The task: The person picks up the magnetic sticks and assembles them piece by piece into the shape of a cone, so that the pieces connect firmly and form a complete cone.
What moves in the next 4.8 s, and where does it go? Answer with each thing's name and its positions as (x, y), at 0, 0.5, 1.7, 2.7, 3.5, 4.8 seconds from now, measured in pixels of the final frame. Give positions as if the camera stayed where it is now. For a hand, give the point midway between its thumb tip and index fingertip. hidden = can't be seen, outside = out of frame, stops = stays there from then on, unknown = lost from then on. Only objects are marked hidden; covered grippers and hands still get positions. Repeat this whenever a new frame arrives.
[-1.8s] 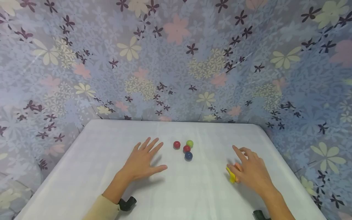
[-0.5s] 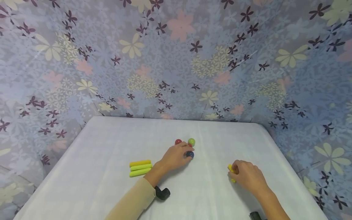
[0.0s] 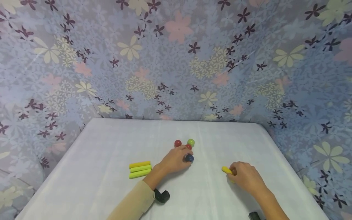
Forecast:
blue magnetic ball: (189, 158) (191, 160) (195, 165) (197, 165) stops
yellow curved magnetic stick: (229, 171) (225, 173) (212, 171) (206, 175) (204, 176) (200, 178)
left hand: (196, 158) (197, 160) (201, 166) (203, 166) (203, 165) (205, 163)
right hand: (233, 173) (229, 173) (217, 171) (209, 171) (207, 172) (206, 180)

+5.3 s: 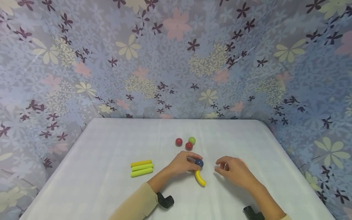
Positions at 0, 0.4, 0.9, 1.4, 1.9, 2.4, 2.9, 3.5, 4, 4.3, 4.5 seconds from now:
peach curved magnetic stick: (240, 170) (240, 171) (240, 172) (237, 169) (229, 166) (217, 165) (212, 165) (210, 165) (209, 165) stops
right hand: (219, 166) (232, 162) (239, 165) (235, 167) (228, 165) (216, 164) (212, 165) (212, 165) (215, 167) (212, 167) (211, 166)

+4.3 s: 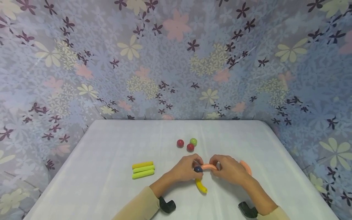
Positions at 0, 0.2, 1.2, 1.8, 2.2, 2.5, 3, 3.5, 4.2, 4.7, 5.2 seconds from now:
blue magnetic ball: (198, 169) (197, 169) (184, 166) (181, 166) stops
yellow curved magnetic stick: (200, 186) (201, 187) (188, 184) (185, 184) stops
peach curved magnetic stick: (209, 167) (208, 167) (194, 164) (191, 163) stops
red magnetic ball: (190, 147) (190, 147) (190, 147) (190, 147) (190, 147) (190, 147) (192, 148) (195, 150) (199, 156) (201, 159) (201, 164)
left hand: (207, 169) (207, 168) (195, 164) (193, 164) stops
right hand: (214, 168) (212, 167) (208, 159) (203, 151) (199, 149) (197, 148) (196, 149) (199, 151) (202, 155) (203, 157) (205, 164)

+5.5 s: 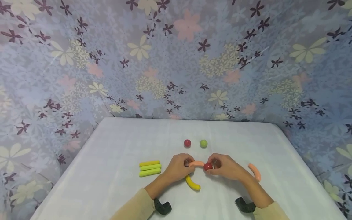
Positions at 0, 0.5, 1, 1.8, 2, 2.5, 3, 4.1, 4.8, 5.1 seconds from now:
green magnetic ball: (203, 144) (203, 144) (203, 144) (203, 144) (203, 144) (203, 144) (203, 144) (206, 147) (209, 150) (210, 151)
left hand: (198, 164) (198, 164) (198, 164) (198, 163) (198, 163) (198, 164) (198, 164) (198, 163) (199, 176) (198, 185)
right hand: (211, 167) (211, 167) (211, 167) (214, 167) (216, 167) (215, 153) (212, 143) (209, 147) (213, 149) (214, 150)

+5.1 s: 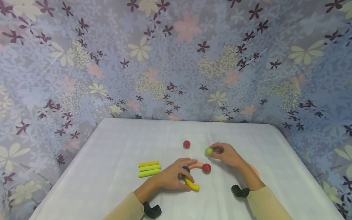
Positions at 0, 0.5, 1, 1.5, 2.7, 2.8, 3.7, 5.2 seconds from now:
green magnetic ball: (209, 152) (209, 154) (210, 160) (208, 172) (204, 182) (204, 182) (205, 185) (205, 185)
peach curved magnetic stick: (255, 171) (255, 171) (255, 171) (255, 171) (255, 171) (255, 171) (255, 171) (232, 168)
right hand: (213, 151) (213, 154) (214, 161) (212, 170) (209, 181) (209, 181) (241, 162) (234, 167)

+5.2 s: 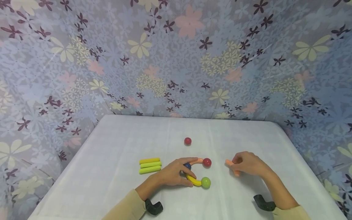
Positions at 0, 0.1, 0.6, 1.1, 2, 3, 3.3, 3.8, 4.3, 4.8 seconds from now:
peach curved magnetic stick: (233, 166) (231, 166) (223, 169) (218, 170) (212, 171) (212, 171) (212, 172) (211, 178) stops
left hand: (199, 181) (199, 181) (199, 181) (199, 181) (200, 180) (199, 179) (197, 175) (181, 155) (163, 154) (163, 159)
right hand: (235, 165) (233, 166) (225, 168) (219, 168) (214, 168) (212, 166) (212, 167) (214, 169) (210, 165) (210, 165)

